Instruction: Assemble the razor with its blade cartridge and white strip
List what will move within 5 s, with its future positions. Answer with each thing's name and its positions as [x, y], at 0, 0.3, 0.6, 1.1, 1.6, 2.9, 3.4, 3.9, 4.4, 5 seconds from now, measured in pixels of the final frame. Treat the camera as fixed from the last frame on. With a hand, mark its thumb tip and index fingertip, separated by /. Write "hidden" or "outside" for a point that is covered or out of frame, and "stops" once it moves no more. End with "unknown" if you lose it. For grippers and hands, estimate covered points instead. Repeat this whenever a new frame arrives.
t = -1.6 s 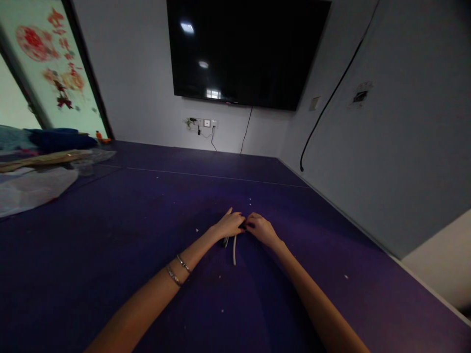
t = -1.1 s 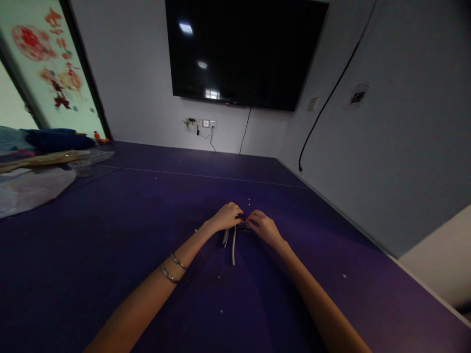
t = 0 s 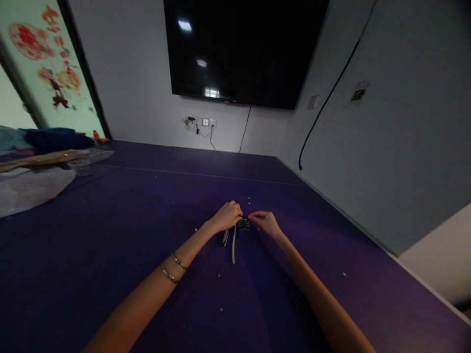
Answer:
razor with black and grey handle: [225, 236] [225, 236] [225, 236] [225, 236] [225, 236] [227, 227] [235, 217] [263, 223] [288, 231] [289, 232]
left hand: [242, 218]/[243, 218] [244, 226]/[246, 217] [243, 230]/[245, 223] [243, 229]/[245, 224] [243, 229]/[245, 225] [229, 237]/[225, 238] [234, 229]/[230, 228] [239, 234]/[234, 236] [240, 237]/[231, 238] [236, 239]/[232, 242]
right hand: [250, 217]/[248, 217] [250, 219]/[248, 220] [250, 220]/[247, 222] [249, 221]/[245, 223] [247, 224]/[243, 224] [256, 216]/[253, 216] [237, 215]/[238, 213] [262, 219]/[261, 217] [289, 230]/[286, 232] [276, 226]/[272, 224]

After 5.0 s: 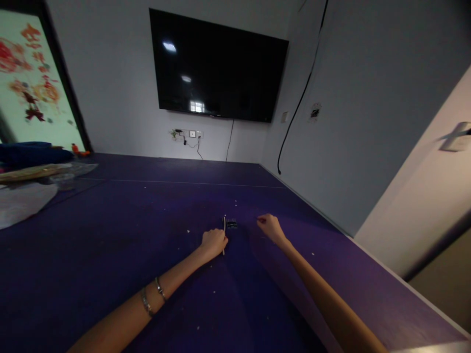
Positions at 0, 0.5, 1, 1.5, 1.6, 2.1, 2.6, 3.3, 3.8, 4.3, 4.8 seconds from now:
long curved white strip: [224, 235] [238, 229] [282, 224] [283, 231] [283, 231] [279, 232] stops
small dark blade cartridge pack: [232, 225] [232, 225] [232, 225] [231, 224] [231, 224] [231, 224] [254, 234] [293, 227] [287, 227] stops
left hand: [225, 237]/[222, 241] [239, 236]/[235, 234] [232, 228]/[229, 224] [230, 230]/[228, 215] [230, 229]/[228, 215] [230, 228]/[230, 215] [252, 241]/[253, 222] [224, 225]/[224, 217] [224, 226]/[224, 220] [223, 226]/[224, 220] [208, 221]/[210, 215]
right hand: [259, 223]/[256, 221] [236, 222]/[237, 221] [275, 215]/[274, 216] [277, 224]/[277, 226] [277, 224]/[277, 226] [281, 220]/[280, 221] [260, 244]/[253, 225] [296, 232]/[291, 222] [293, 231]/[285, 221] [293, 230]/[286, 220] [267, 217]/[262, 215]

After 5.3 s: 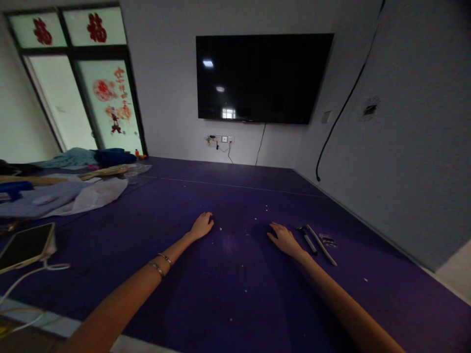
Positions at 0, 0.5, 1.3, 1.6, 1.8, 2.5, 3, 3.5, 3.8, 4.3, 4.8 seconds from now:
razor with black and grey handle: [308, 240] [308, 240] [308, 240] [308, 240] [308, 240] [309, 239] [309, 238] [274, 221] [267, 223] [251, 222] [240, 228]
left hand: [212, 221]/[213, 217] [213, 221]/[214, 219] [212, 223]/[213, 218] [212, 223]/[214, 218] [212, 223]/[213, 218] [212, 223]/[212, 218] [214, 221]/[215, 218] [268, 223]/[264, 234] [273, 221]/[266, 233] [253, 218]/[251, 222] [243, 223]/[239, 224]
right hand: [269, 234]/[269, 226] [270, 234]/[270, 228] [272, 235]/[270, 229] [272, 236]/[270, 229] [275, 234]/[272, 226] [312, 243]/[312, 245] [312, 243]/[311, 246] [281, 231]/[279, 234] [275, 234]/[271, 235] [280, 234]/[279, 234] [321, 246]/[320, 251]

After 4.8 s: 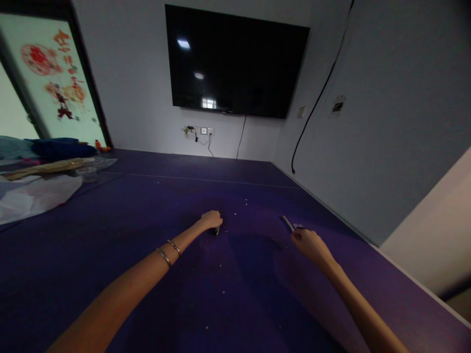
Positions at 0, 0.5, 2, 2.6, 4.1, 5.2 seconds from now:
long curved white strip: [292, 228] [292, 228] [232, 226] stops
small dark blade cartridge pack: [299, 227] [299, 227] [299, 227] [299, 227] [302, 228] [245, 219]
left hand: [222, 220]/[218, 220] [223, 220]/[216, 226] [221, 223]/[217, 227] [223, 222]/[217, 226] [211, 221]/[209, 224] [211, 221]/[210, 223]
right hand: [294, 236]/[293, 241] [298, 231]/[300, 237] [232, 229]/[235, 232] [230, 224]/[235, 230] [308, 236]/[299, 225] [246, 226]/[244, 217]

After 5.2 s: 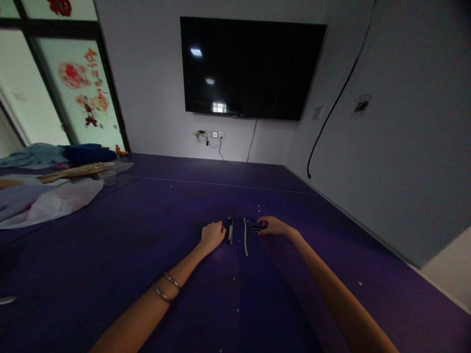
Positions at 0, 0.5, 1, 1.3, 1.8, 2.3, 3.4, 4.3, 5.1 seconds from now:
left hand: [223, 228]/[221, 230] [225, 225]/[222, 228] [234, 229]/[228, 234] [233, 229]/[229, 233] [232, 225]/[227, 232] [226, 221]/[222, 228] [208, 215]/[204, 209] stops
right hand: [259, 234]/[257, 224] [254, 225]/[254, 221] [243, 234]/[246, 237] [240, 233]/[243, 234] [250, 227]/[249, 223] unknown

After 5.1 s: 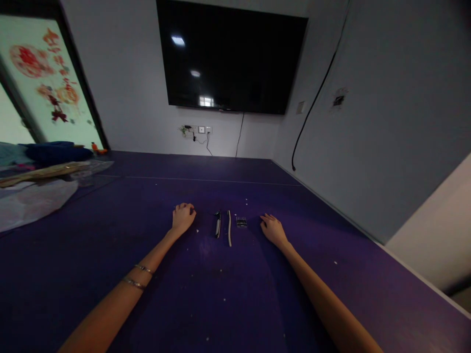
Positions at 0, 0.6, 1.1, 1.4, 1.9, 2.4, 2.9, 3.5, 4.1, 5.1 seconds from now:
razor with black and grey handle: [218, 225] [219, 225] [219, 216] [206, 208] [203, 214] [204, 215] [204, 215] [219, 205] [222, 211] [219, 208]
left hand: [195, 211]/[194, 209] [224, 219]/[218, 219] [221, 207]/[220, 214] [210, 203]/[210, 206] [207, 206]/[208, 212] unknown

